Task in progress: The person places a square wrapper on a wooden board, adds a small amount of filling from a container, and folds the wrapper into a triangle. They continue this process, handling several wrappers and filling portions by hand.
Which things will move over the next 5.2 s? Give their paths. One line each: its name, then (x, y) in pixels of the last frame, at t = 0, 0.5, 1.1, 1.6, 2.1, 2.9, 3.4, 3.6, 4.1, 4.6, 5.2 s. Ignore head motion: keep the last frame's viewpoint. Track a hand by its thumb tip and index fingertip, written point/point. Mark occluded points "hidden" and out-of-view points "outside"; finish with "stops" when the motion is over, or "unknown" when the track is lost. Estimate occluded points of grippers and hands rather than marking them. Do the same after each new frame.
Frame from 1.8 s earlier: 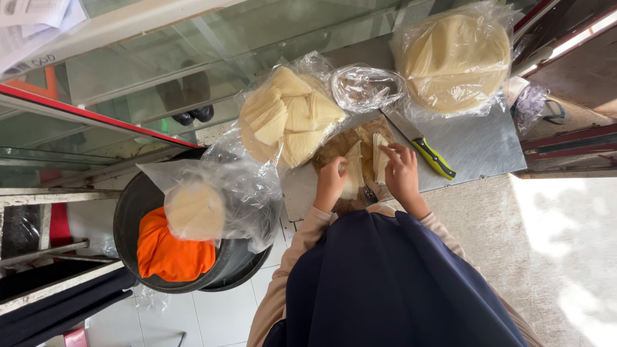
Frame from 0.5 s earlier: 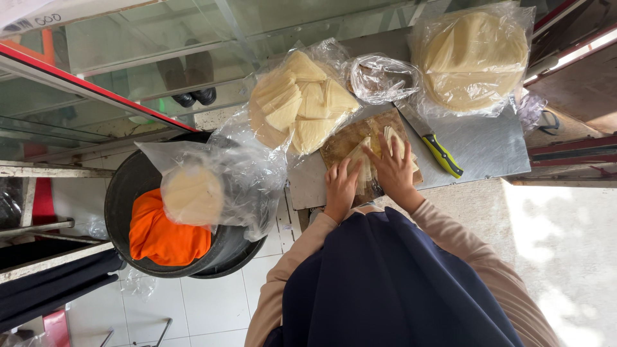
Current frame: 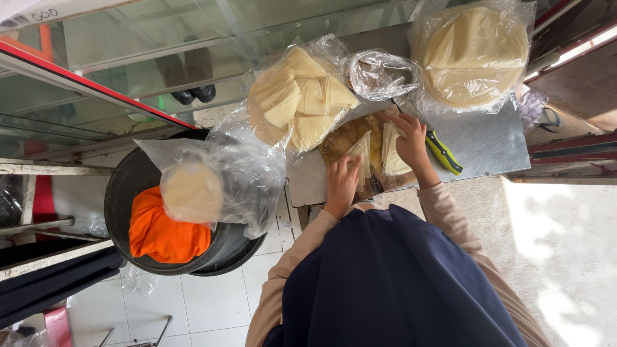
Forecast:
left hand: (357, 175)/(360, 156) (356, 173)/(357, 166) (356, 175)/(356, 169) (356, 174)/(355, 168) (354, 177)/(354, 175) (354, 178)/(354, 174) (354, 179)/(354, 175) (355, 177)/(354, 175) (355, 179)/(355, 175) (354, 176)/(352, 171) (353, 172)/(353, 164)
right hand: (405, 138)/(389, 117) (397, 134)/(379, 118) (384, 156)/(365, 139) (389, 151)/(365, 140) (395, 139)/(376, 118) (388, 155)/(371, 140) (386, 159)/(366, 145) (388, 144)/(374, 126) (387, 153)/(373, 140) (391, 145)/(378, 129) (395, 126)/(381, 117)

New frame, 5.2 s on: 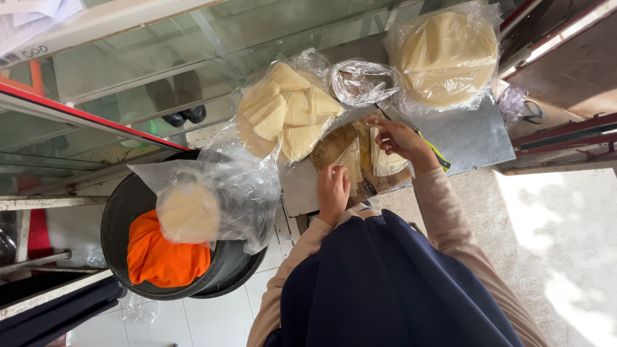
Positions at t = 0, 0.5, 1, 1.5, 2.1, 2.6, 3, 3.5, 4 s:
clear plastic bag of brown filling: (364, 83) (364, 83) (364, 83) (364, 83) (370, 72) (369, 67) (374, 75) (378, 83) (373, 78)
left hand: (346, 176)/(345, 169) (344, 176)/(343, 169) (343, 175)/(342, 168) (341, 172)/(340, 165) (343, 132)/(341, 124) (349, 175)/(342, 171) (349, 175)/(342, 173) (345, 179)/(339, 175) (344, 183)/(338, 176)
right hand: (383, 129)/(369, 121) (390, 132)/(378, 109) (385, 132)/(381, 109) (404, 121)/(398, 109) (377, 67)/(361, 65) (355, 62)/(365, 64) (360, 71)/(361, 73) (363, 76)/(365, 77) (367, 71)/(367, 72)

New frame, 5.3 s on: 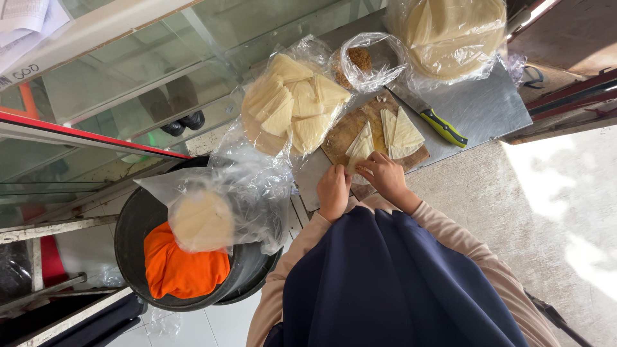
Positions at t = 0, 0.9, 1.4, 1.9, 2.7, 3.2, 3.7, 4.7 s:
left hand: (352, 176)/(345, 174) (350, 177)/(345, 173) (351, 178)/(347, 173) (352, 178)/(347, 174) (354, 174)/(347, 171) (341, 183)/(335, 180) (334, 179)/(330, 176) (353, 176)/(350, 173)
right hand: (359, 171)/(358, 165) (362, 165)/(364, 162) (377, 167)/(364, 160) (379, 166)/(367, 157) (393, 139)/(389, 132) (363, 63)/(369, 57) (364, 67)/(367, 64) (367, 166)/(370, 163)

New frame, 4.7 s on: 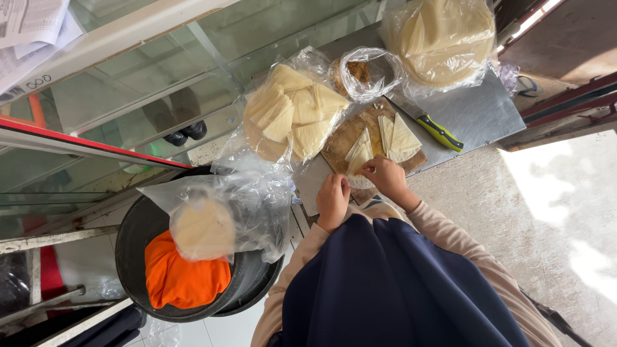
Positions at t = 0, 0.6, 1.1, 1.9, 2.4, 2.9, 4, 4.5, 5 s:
left hand: (348, 182)/(345, 179) (352, 186)/(346, 177) (350, 184)/(346, 181) (352, 180)/(349, 180) (353, 180)/(350, 172) (355, 177)/(354, 172) (354, 171)/(352, 170) (359, 178)/(359, 174) (362, 181)/(364, 176)
right hand: (361, 172)/(364, 169) (361, 170)/(364, 170) (365, 173)/(362, 169) (374, 191)/(376, 169) (367, 193)/(373, 169) (366, 191)/(374, 170) (373, 174)/(381, 156) (375, 184)/(376, 164) (376, 184)/(377, 166)

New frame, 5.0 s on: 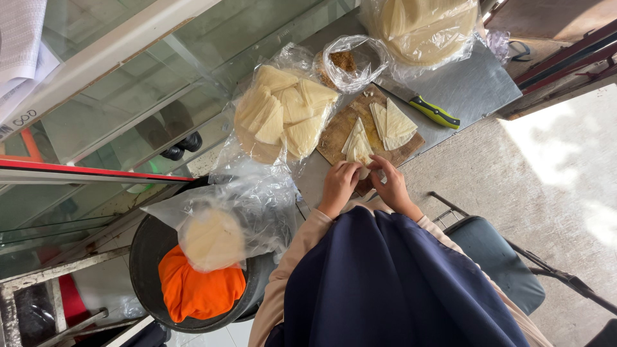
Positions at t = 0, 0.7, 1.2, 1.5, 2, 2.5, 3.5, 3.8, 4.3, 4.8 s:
right hand: (374, 174)/(372, 155) (374, 173)/(371, 154) (373, 175)/(367, 156) (374, 175)/(368, 156) (374, 173)/(372, 154) (437, 151)/(436, 151) (363, 169)/(366, 153) (362, 169)/(364, 155) (364, 172)/(367, 157) (365, 168)/(366, 153)

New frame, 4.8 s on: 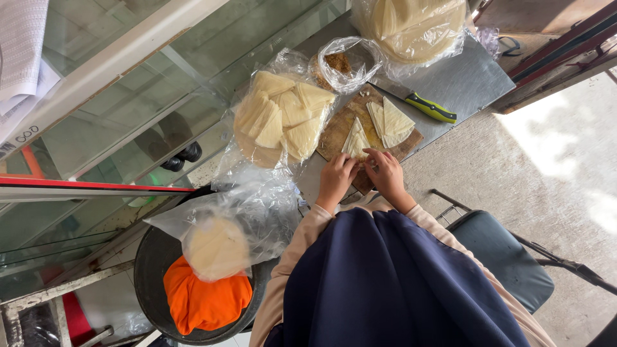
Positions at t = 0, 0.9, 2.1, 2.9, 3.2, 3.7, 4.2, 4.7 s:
left hand: (358, 167)/(355, 163) (359, 163)/(356, 158) (358, 161)/(356, 155) (357, 156)/(354, 153) (358, 158)/(357, 150) (358, 153)/(356, 148) (359, 152)/(356, 146) (358, 147)/(356, 143)
right hand: (366, 163)/(365, 149) (366, 162)/(364, 150) (362, 160)/(360, 144) (360, 157)/(359, 143) (359, 154)/(360, 139) (361, 154)/(361, 139) (359, 149)/(359, 132) (362, 148)/(361, 130)

